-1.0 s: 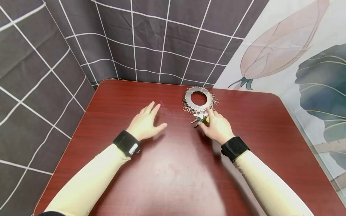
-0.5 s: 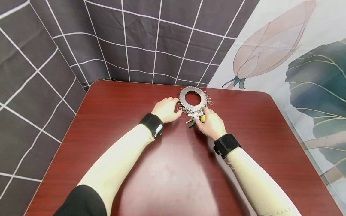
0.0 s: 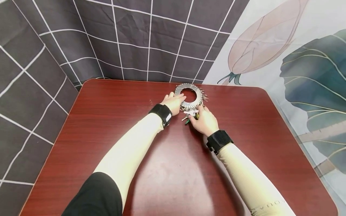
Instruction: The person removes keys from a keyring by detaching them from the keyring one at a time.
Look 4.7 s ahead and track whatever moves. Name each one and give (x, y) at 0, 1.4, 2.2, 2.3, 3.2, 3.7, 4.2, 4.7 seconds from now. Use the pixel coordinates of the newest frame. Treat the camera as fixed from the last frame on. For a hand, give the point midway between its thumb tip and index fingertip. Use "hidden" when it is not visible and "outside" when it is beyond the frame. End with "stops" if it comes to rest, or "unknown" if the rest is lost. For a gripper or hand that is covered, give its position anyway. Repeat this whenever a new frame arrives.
metal keyring disc with tagged keys: (190, 101) (167, 109) (154, 118) (153, 119) (151, 122) stops
left hand: (184, 101) (169, 121) (158, 132) (157, 133) (164, 121) (165, 123) (166, 124) (166, 120)
right hand: (195, 112) (194, 114) (180, 121) (179, 120) (175, 119) (177, 125) (175, 126) (168, 124)

